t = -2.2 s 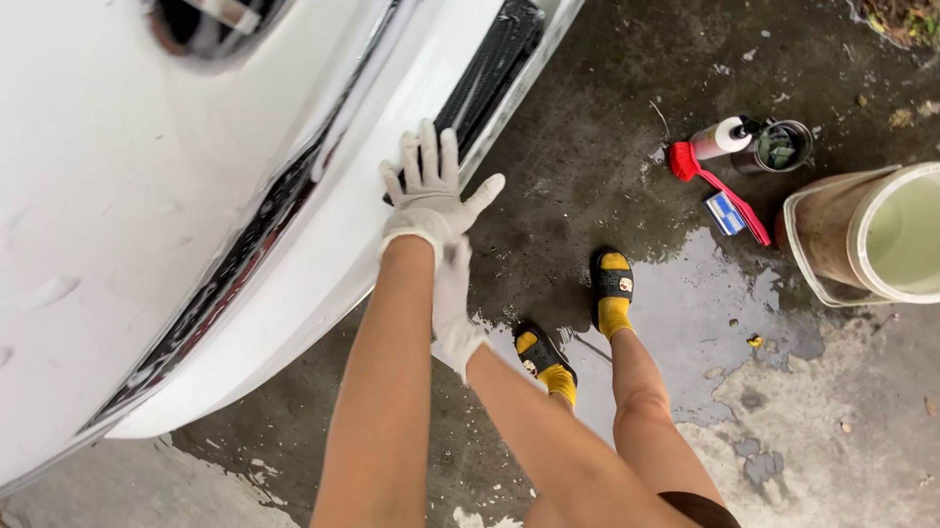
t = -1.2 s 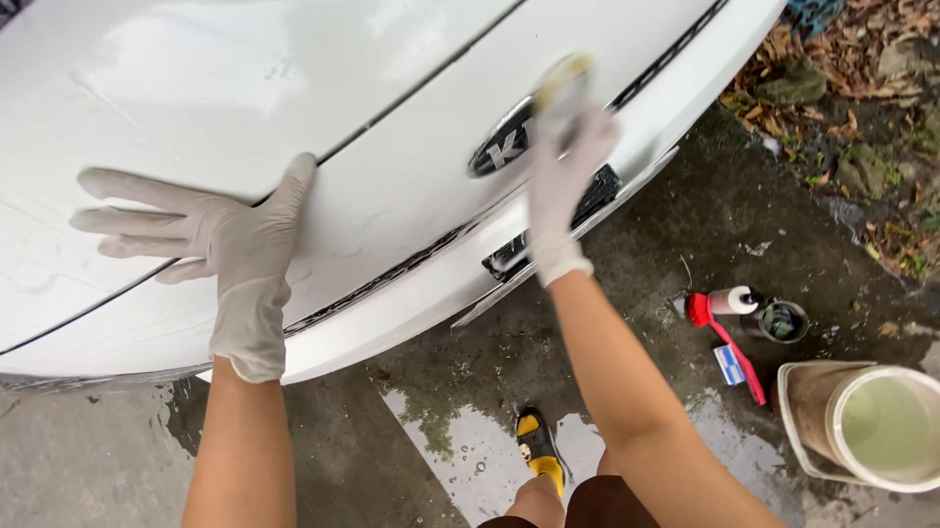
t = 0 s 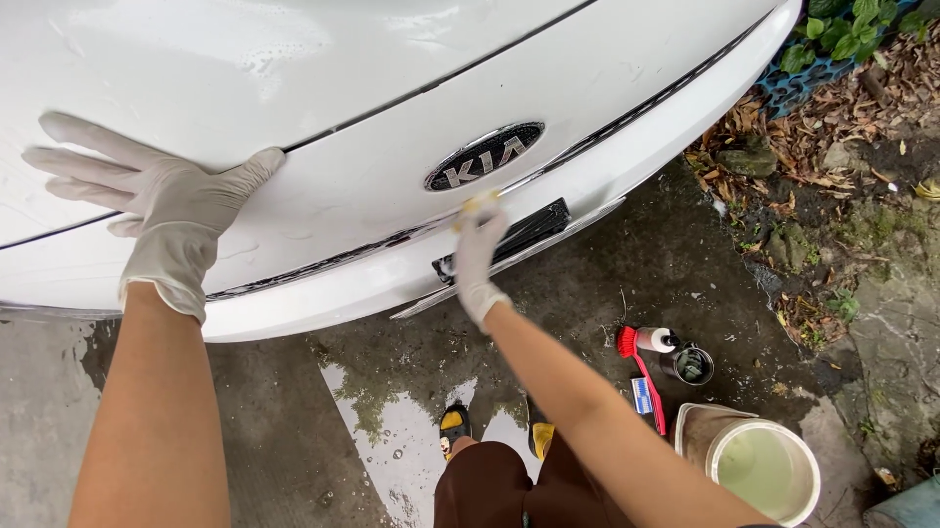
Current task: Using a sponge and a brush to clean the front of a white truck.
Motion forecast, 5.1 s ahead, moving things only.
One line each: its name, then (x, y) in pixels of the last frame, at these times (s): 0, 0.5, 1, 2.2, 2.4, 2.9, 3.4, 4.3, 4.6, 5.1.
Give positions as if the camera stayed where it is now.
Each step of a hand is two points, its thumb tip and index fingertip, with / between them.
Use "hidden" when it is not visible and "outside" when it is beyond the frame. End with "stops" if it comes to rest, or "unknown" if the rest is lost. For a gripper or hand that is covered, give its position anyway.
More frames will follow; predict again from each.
yellow sponge: (476, 210) (554, 168) (561, 166) (341, 113) (532, 7) outside outside outside outside (375, 44)
left hand: (264, 162)/(45, 124) (264, 163)/(56, 126) (280, 150)/(71, 116) (272, 148)/(58, 116) (266, 151)/(56, 119) (270, 152)/(64, 125) (262, 158)/(71, 130) (251, 182)/(169, 141) (234, 165)/(115, 134) (167, 200)/outside
right hand: (468, 213)/(479, 209) (556, 161)/(539, 170) (557, 166)/(569, 158) (366, 164)/(345, 121) (527, 57)/outside (184, 29)/outside (310, 54)/outside outside outside (390, 93)/(373, 28)

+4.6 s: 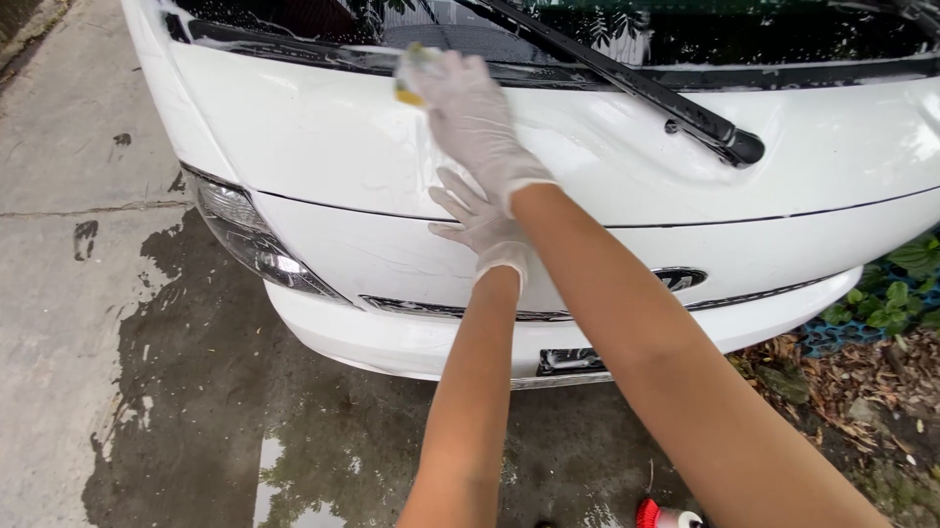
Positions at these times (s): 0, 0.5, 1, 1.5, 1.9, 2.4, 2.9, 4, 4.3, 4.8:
yellow sponge: (417, 75) (697, 190) (457, 57) (247, 58) (510, 91) (585, 48) (505, 0) (554, 27) (679, 104) (717, 187)
left hand: (539, 216)/(477, 168) (501, 222)/(391, 167) (503, 231)/(393, 181) (481, 238)/(432, 188) (500, 225)/(391, 177) stops
right hand: (452, 101)/(402, 59) (687, 218)/(700, 181) (473, 98)/(455, 56) (288, 85)/(243, 49) (520, 131)/(504, 85) (603, 87)/(576, 46) (539, 33)/outside (573, 66)/(547, 0) (676, 136)/(671, 89) (680, 205)/(727, 163)

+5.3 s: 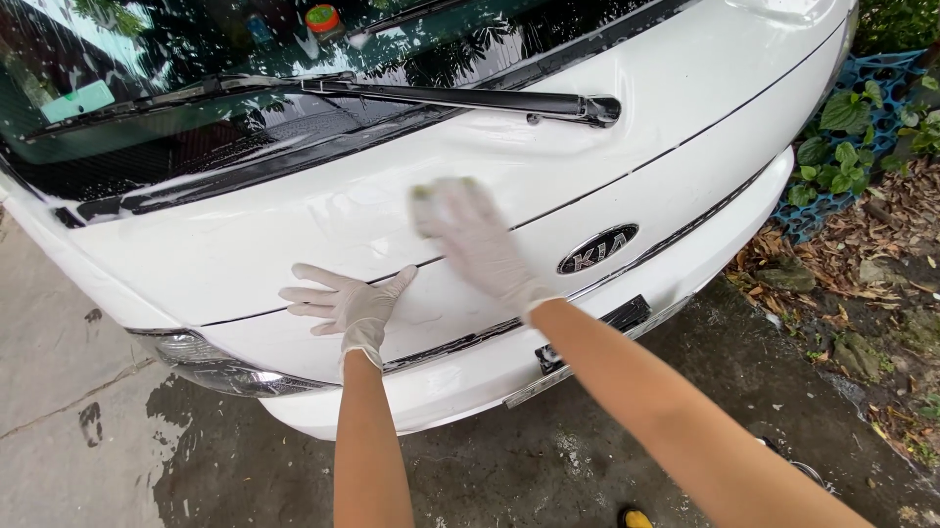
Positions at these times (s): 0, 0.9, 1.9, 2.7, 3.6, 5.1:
yellow sponge: (432, 208) (528, 200) (587, 53) outside (524, 37) (765, 26)
left hand: (416, 273)/(294, 272) (417, 270)/(296, 273) (414, 279)/(293, 281) (476, 219)/(367, 196) (532, 156)/(435, 122) (530, 156)/(434, 120)
right hand: (438, 240)/(419, 214) (527, 233)/(520, 204) (601, 76)/(588, 57) (728, 1)/outside (538, 61)/(523, 43) (765, 37)/(769, 19)

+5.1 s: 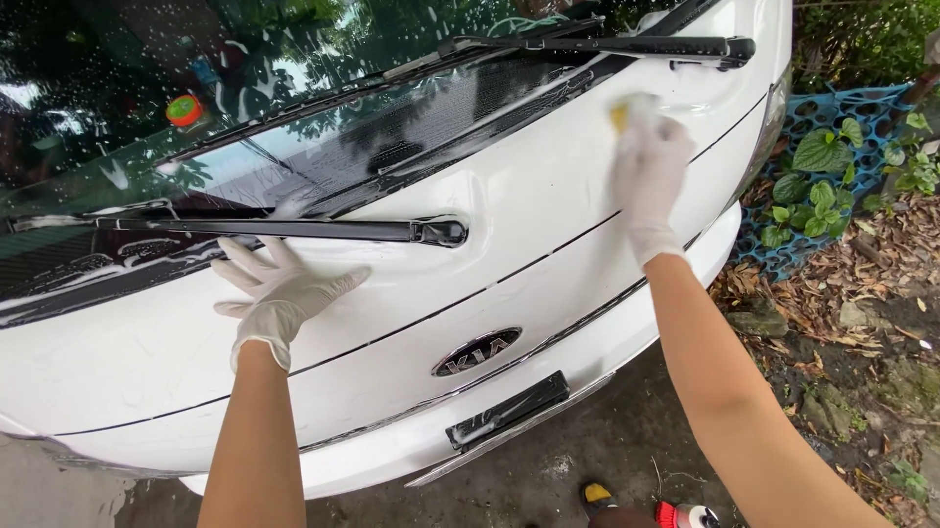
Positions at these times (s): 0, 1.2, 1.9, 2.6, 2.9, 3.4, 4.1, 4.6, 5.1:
yellow sponge: (633, 116) (526, 268) (599, 154) (583, 68) (426, 148) (571, 73) (601, 69) (537, 121) (533, 254)
left hand: (371, 273)/(271, 232) (363, 272)/(258, 241) (366, 270)/(261, 234) (369, 262)/(266, 228) (370, 266)/(273, 229) (369, 263)/(270, 229) (368, 263)/(271, 228) (364, 267)/(262, 230) (352, 266)/(240, 231)
right hand: (633, 130)/(638, 108) (538, 284)/(530, 274) (602, 170)/(599, 153) (585, 88)/(586, 69) (435, 167)/(444, 159) (571, 82)/(574, 72) (594, 85)/(604, 69) (549, 141)/(551, 120) (552, 274)/(537, 257)

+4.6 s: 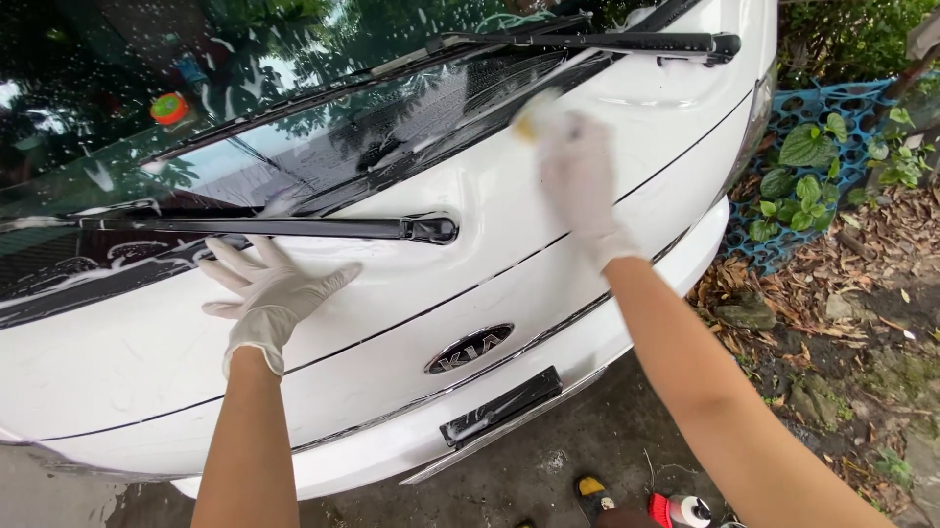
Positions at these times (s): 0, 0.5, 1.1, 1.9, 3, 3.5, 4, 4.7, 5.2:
yellow sponge: (538, 117) (534, 252) (608, 221) (574, 336) outside outside outside outside outside
red long-handled brush: (660, 512) (660, 512) (660, 512) (660, 512) (660, 512) (674, 496) (667, 486) (677, 509) outside
left hand: (362, 267)/(256, 231) (349, 267)/(233, 233) (476, 355)/(393, 317) (496, 363)/(401, 330) outside outside outside outside outside/(622, 524)
right hand: (549, 138)/(551, 117) (553, 272)/(537, 256) (598, 247)/(613, 215) (580, 351)/(572, 350) outside outside (682, 512)/(684, 514) outside outside

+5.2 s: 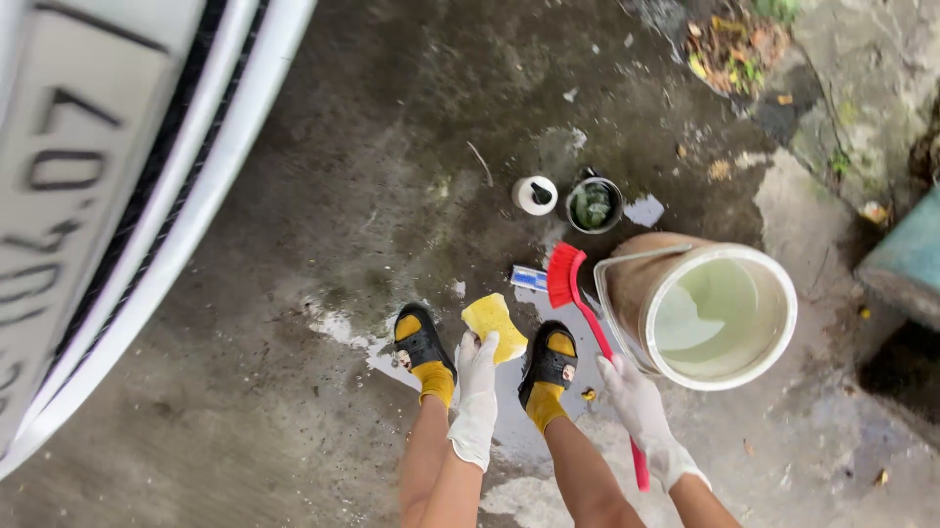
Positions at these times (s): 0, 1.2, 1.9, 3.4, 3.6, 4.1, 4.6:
yellow sponge: (493, 327) (48, 323) (79, 356) stops
red long-handled brush: (596, 334) (328, 342) outside hidden hidden hidden hidden
left hand: (492, 335)/(487, 322) (53, 380)/outside unknown
right hand: (600, 369)/(602, 366) (293, 507)/(332, 375) unknown

